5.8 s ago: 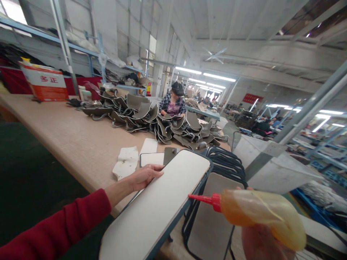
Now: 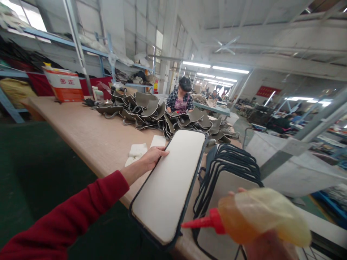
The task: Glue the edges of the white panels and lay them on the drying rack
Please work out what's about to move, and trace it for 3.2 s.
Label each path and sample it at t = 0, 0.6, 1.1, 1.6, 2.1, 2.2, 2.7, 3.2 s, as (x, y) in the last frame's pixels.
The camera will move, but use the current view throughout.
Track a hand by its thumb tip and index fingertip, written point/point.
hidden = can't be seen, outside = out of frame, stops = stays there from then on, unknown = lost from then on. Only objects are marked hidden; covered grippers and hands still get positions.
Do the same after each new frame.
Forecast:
glue squeeze bottle with red nozzle: (255, 218) (224, 204) (215, 208) (212, 220) (218, 216) (253, 196) (252, 197) outside
white panel with dark trim: (170, 185) (180, 189) (182, 189) (178, 189) (172, 192) (172, 192) (173, 189) (171, 193)
left hand: (172, 155)/(175, 150) (184, 160)/(187, 152) (187, 163)/(189, 154) (182, 161)/(185, 153) (180, 164)/(182, 154) (179, 164)/(182, 153) (175, 162)/(178, 152) (167, 170)/(172, 160)
right hand: (265, 218)/(258, 193) (236, 208)/(243, 188) (229, 208)/(237, 190) (231, 214)/(238, 194) (233, 211)/(240, 192) (251, 204)/(264, 191) (257, 208)/(265, 195) outside

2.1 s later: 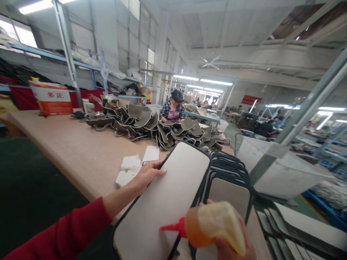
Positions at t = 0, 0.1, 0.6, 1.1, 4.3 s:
glue squeeze bottle with red nozzle: (210, 225) (240, 201) (241, 202) (334, 204) hidden
white panel with dark trim: (165, 204) (165, 204) (166, 201) (164, 206) outside
left hand: (172, 175)/(174, 164) (171, 175)/(174, 163) (167, 173)/(170, 162) (160, 181)/(164, 171) outside
right hand: (223, 218)/(230, 198) (238, 208)/(250, 195) (244, 213)/(252, 199) outside/(342, 184) unknown

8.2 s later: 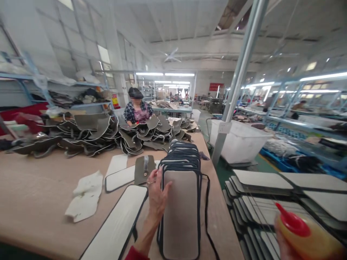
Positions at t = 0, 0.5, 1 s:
white panel with dark trim: (181, 214) (185, 220) (183, 224)
left hand: (169, 179)/(163, 167) (171, 190)/(169, 180) (172, 204)/(176, 196)

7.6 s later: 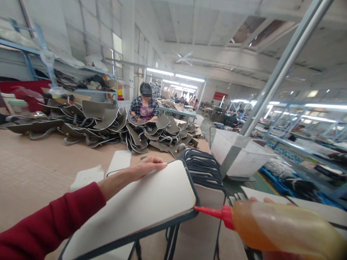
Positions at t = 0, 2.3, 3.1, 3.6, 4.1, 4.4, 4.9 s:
glue squeeze bottle with red nozzle: (282, 227) hidden hidden (300, 205) (296, 211) (306, 215) (276, 221)
white panel with dark trim: (138, 209) (147, 222) (148, 219) (150, 211) (150, 209) (149, 212) (147, 216)
left hand: (171, 166)/(165, 170) (166, 172)/(159, 176) (165, 165)/(159, 169) (163, 162)/(157, 169) stops

